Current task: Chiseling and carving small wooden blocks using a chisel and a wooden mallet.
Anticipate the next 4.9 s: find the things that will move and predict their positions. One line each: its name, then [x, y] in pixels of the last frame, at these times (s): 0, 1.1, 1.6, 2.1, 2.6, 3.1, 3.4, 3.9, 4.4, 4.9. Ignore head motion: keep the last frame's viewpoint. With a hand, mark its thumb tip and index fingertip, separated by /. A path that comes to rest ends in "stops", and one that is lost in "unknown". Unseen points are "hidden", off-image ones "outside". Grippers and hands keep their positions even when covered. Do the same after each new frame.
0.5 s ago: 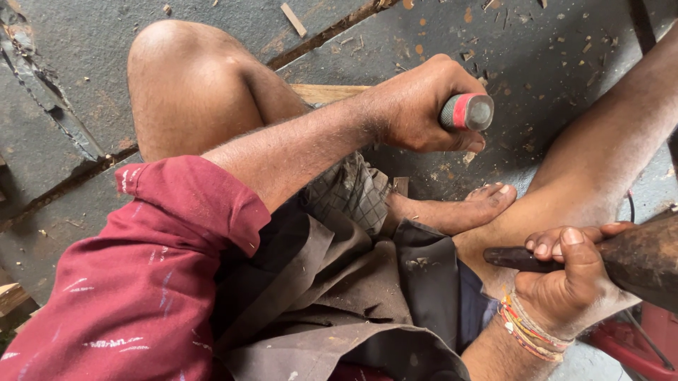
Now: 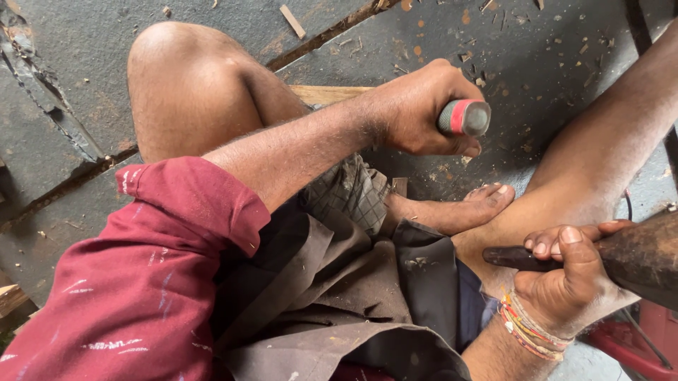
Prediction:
chisel with grey handle and red band: [462, 117] [459, 110] [461, 108] [449, 121] [455, 86] [462, 96] [450, 106] [440, 97] [450, 135] [460, 104]
wooden mallet with dark handle: [641, 259] [650, 279] [661, 261] [641, 222] [665, 276] [609, 244] outside [557, 125] [641, 181] [621, 180]
left hand: [476, 156]/[472, 136] [473, 152]/[469, 131] [475, 149]/[471, 128] [460, 150]/[450, 133] [472, 127]/[460, 109] [469, 129]/[461, 116] [455, 136]/[443, 126] [454, 133]/[445, 117] [472, 154]/[461, 138] [472, 145]/[466, 125]
right hand: [574, 233]/[609, 224] [591, 249]/[632, 239] [634, 220]/[677, 202] [550, 225]/[632, 207] [600, 240]/[664, 236] [578, 229]/[595, 221] [566, 189]/[585, 185] [504, 198]/[518, 190] [498, 219]/[540, 198] [492, 223]/[607, 212]

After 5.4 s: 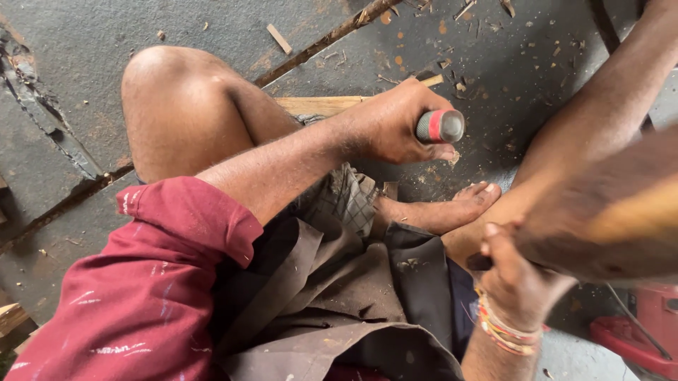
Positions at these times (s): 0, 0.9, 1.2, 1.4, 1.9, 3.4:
chisel with grey handle and red band: [438, 126] [390, 133] [405, 73] [407, 121] [390, 61] [486, 124]
wooden mallet with dark handle: [606, 217] [470, 150] [578, 174] [634, 228] [558, 141] [620, 277]
left hand: [449, 158]/[448, 138] [422, 157]/[424, 143] [447, 97]/[416, 98] [435, 141]/[410, 131] [433, 93]/[412, 99] [479, 147]/[471, 132]
right hand: [497, 230]/[571, 208] [503, 201]/[526, 200] [469, 221]/[557, 187] [511, 225]/[559, 214] [485, 205]/[504, 195] [581, 260]/[599, 263]

